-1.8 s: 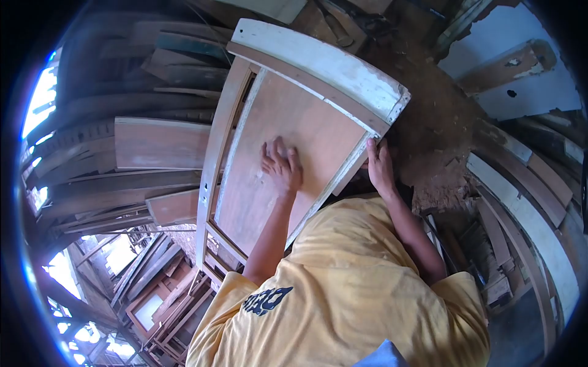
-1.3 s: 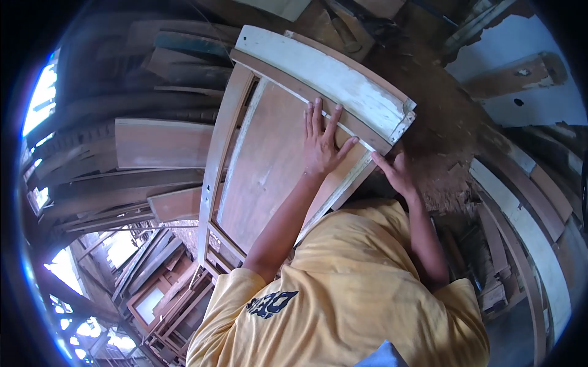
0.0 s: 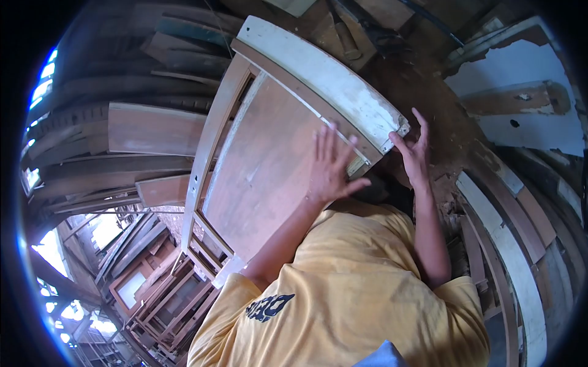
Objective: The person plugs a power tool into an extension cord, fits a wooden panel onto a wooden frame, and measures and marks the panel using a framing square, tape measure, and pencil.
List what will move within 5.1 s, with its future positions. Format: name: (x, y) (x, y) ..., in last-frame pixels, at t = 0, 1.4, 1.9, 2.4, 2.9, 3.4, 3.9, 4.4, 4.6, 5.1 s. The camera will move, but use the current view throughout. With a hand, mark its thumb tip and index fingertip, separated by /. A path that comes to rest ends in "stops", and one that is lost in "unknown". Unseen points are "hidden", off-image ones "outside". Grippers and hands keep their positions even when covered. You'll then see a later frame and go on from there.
white wooden cutting guide with brown fence: (323, 84) (269, 134) (219, 213) (210, 218) (207, 239) stops
left hand: (363, 169)/(347, 130) (327, 215)/(327, 205) (308, 309)/(297, 309) (381, 289)/(386, 285) (335, 294)/(339, 290) (339, 295)/(343, 290) (315, 320)/(318, 317) (294, 309)/(297, 306) (295, 303)/(298, 303) (299, 294)/(301, 293)
right hand: (398, 130)/(410, 114) (364, 168)/(378, 151) (259, 237)/(261, 227) (231, 242)/(233, 233) (238, 256)/(242, 251) (238, 256)/(241, 253) (244, 302)/(242, 299) (275, 301)/(275, 299) (289, 293)/(288, 292) (298, 290)/(296, 289)

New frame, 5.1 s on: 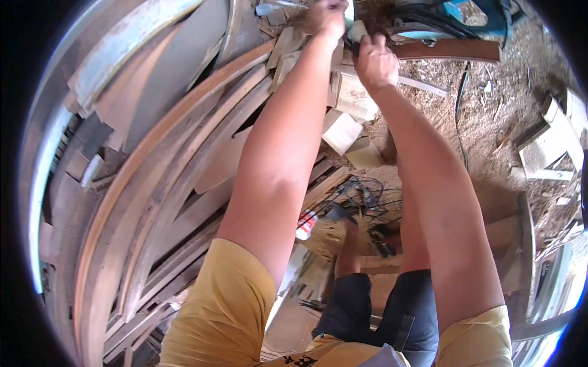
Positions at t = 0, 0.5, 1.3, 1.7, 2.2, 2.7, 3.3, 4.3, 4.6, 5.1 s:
green and black tape measure: (358, 39) (471, 260) (370, 353) (352, 333) (349, 330) (328, 329) (318, 320) (335, 319) stops
metal framing square: (348, 13) (126, 266) (306, 344) (309, 336) (378, 346) (368, 343) (368, 343) (378, 337) outside (323, 337)
left hand: (341, 1)/(337, 4) (138, 270)/(164, 207) (306, 339)/(304, 328) (318, 341)/(312, 331) (375, 344)/(381, 345) (346, 338)/(352, 338) (319, 323)/(321, 321) (377, 336)/(379, 336) (368, 364)/(370, 366) (336, 340)/(334, 338)
right hand: (355, 53)/(367, 43) (457, 261)/(477, 253) (371, 355)/(371, 354) (353, 334)/(351, 336) (350, 334)/(350, 333) (326, 335)/(330, 332) (315, 326)/(319, 324) (329, 324)/(330, 326) (324, 331)/(326, 332) (319, 330)/(320, 331)

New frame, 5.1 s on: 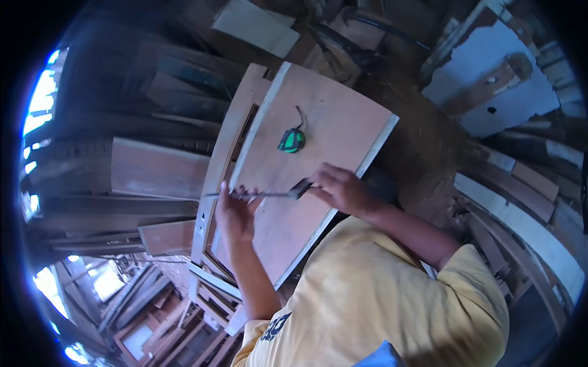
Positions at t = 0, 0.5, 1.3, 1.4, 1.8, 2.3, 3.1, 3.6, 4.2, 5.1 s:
metal framing square: (266, 195) (420, 87) (387, 97) (384, 97) (377, 94) (371, 95) (368, 94) (371, 93) (330, 50) (289, 55)
left hand: (221, 187)/(233, 188) (371, 129)/(348, 96) (376, 138)/(349, 98) unknown
right hand: (311, 196)/(307, 177) (425, 130)/(420, 135) (400, 129)/(395, 129) (399, 130)/(394, 131) (397, 129)/(394, 132) (394, 130)/(394, 136) (393, 130)/(393, 135) (394, 128)/(394, 134) (348, 108)/(352, 98) (316, 115)/(307, 100)

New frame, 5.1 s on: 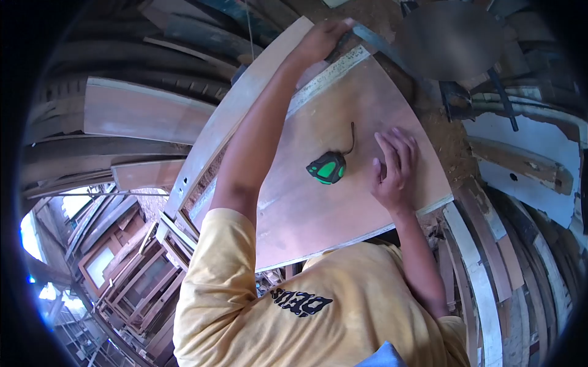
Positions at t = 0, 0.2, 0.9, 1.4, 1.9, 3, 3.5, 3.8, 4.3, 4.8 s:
metal framing square: (381, 44) (401, 67) (391, 77) (390, 74) (392, 77) (395, 74) (391, 70) (393, 76) (397, 85) (389, 94)
left hand: (352, 24)/(350, 34) (364, 28)/(358, 36) (360, 31)/(352, 40) (359, 33)/(350, 41) (359, 33)/(349, 42) (357, 32)/(348, 39) (357, 29)/(348, 36) (359, 40)/(353, 39) (367, 49)/(358, 39) (351, 70)/(351, 51)

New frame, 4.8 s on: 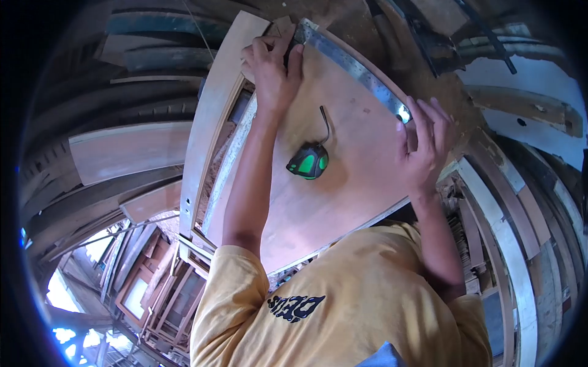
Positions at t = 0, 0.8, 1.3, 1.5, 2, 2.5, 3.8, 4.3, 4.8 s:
metal framing square: (349, 64) (352, 62) (348, 64) (345, 59) (346, 57) (348, 59) (355, 52) (296, 68) (246, 225)
left hand: (302, 50)/(294, 30) (292, 59)/(285, 41) (288, 57)/(279, 40) (278, 49)/(269, 34) (279, 54)/(273, 39) (282, 51)/(274, 34) (291, 52)/(282, 40) (239, 95)/(223, 85) (260, 244)/(251, 246)
right hand: (403, 122)/(410, 100) (409, 115)/(413, 101) (410, 117)/(413, 104) (409, 118)/(412, 105) (411, 118)/(412, 104) (406, 117)/(408, 96) (402, 117)/(404, 100) (468, 145)/(475, 129) (468, 174)/(469, 158)

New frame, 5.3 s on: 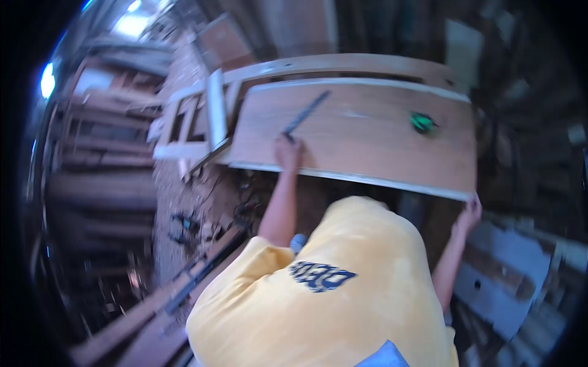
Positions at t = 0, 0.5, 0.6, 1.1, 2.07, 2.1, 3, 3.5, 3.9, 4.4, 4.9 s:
metal framing square: (304, 115) (269, 118) (260, 119) (238, 142) (233, 150) (232, 150) (235, 149) (238, 150) (237, 150) (240, 149) (242, 147)
left hand: (297, 138)/(285, 136) (263, 137)/(252, 134) (256, 137)/(245, 134) (239, 158)/(230, 160) (233, 169)/(236, 169) stops
right hand: (470, 196)/(474, 192) (470, 195)/(477, 197) (462, 194)/(473, 198) (342, 122)/(346, 108) (264, 131)/(259, 122) stops

